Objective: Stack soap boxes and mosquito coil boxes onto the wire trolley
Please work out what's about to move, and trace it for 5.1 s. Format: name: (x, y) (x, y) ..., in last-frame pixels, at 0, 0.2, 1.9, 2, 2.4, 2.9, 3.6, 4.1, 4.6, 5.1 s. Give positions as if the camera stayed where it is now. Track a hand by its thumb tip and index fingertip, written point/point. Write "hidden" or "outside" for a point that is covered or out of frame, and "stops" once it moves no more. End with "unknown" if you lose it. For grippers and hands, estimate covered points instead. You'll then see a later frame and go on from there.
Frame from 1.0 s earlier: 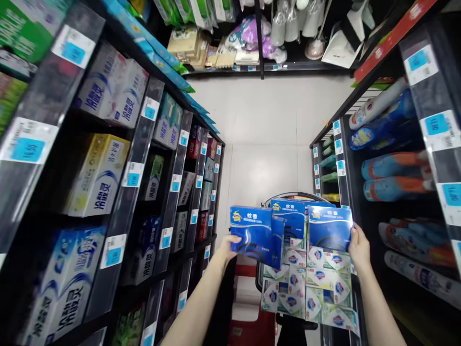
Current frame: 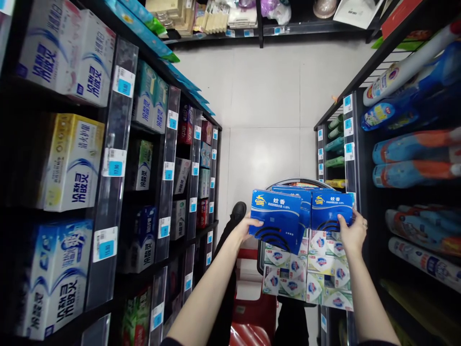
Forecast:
blue mosquito coil box: (275, 219) (275, 217) (267, 232) (266, 231) (264, 228) (264, 226) (257, 297) (368, 336) (304, 266) (306, 250)
blue mosquito coil box: (298, 235) (298, 232) (292, 241) (292, 241) (287, 241) (286, 239) (252, 275) (220, 308) (230, 309) (232, 307)
left hand: (262, 225)/(271, 209) (262, 224)/(271, 208) (250, 235)/(262, 226) (251, 235)/(262, 225) (251, 233)/(262, 223) (255, 231)/(266, 217) (221, 294)/(241, 268) (212, 287)/(215, 285) (220, 286)/(230, 282) (224, 283)/(233, 278)
right hand: (340, 213)/(351, 209) (340, 213)/(351, 210) (357, 221)/(355, 220) (352, 222)/(354, 218) (349, 221)/(347, 216) (351, 221)/(346, 217) (279, 312)/(277, 289) (338, 315)/(325, 324) (307, 284)/(307, 277) (308, 263)/(314, 261)

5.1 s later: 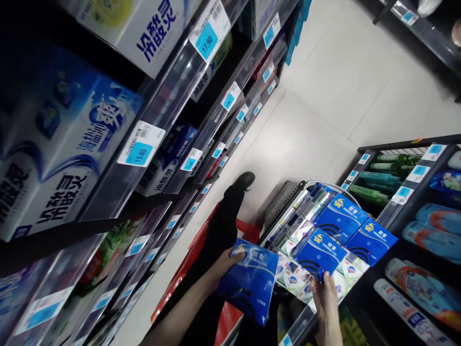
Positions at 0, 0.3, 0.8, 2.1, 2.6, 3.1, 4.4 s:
blue mosquito coil box: (249, 280) (249, 278) (252, 275) (254, 273) (272, 284) hidden (351, 272)
left hand: (246, 252)/(250, 249) (247, 251)/(250, 248) (249, 249)/(251, 249) (252, 249)/(249, 250) (268, 269)/(265, 261) (305, 255)/(304, 239) (337, 208)/(337, 186)
right hand: (325, 269)/(323, 268) (325, 270)/(326, 269) (318, 263)/(330, 265) (293, 244)/(329, 248) (295, 301)/(293, 282) unknown

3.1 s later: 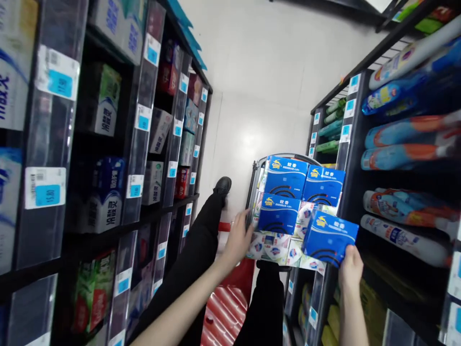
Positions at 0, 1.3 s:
left hand: (255, 225)/(254, 212) (277, 173)/(270, 153)

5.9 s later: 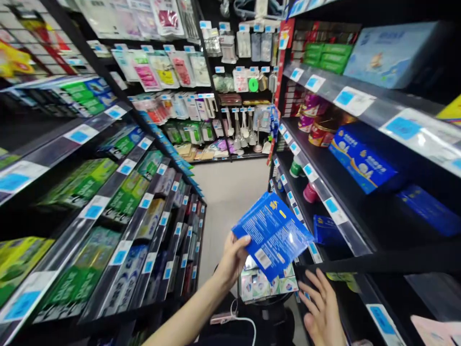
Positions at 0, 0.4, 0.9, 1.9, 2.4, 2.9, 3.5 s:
blue mosquito coil box: (274, 271) (222, 281) (253, 283) (259, 281) (260, 280) stops
blue mosquito coil box: (272, 234) (249, 302) (266, 290) (284, 278) stops
left hand: (252, 234)/(248, 221) (213, 299)/(234, 282) (247, 283)/(250, 286) (249, 281)/(247, 287) (249, 279)/(247, 286) (250, 260)/(246, 250) (250, 260)/(246, 249)
right hand: (307, 306)/(317, 272) (266, 300)/(271, 293) unknown

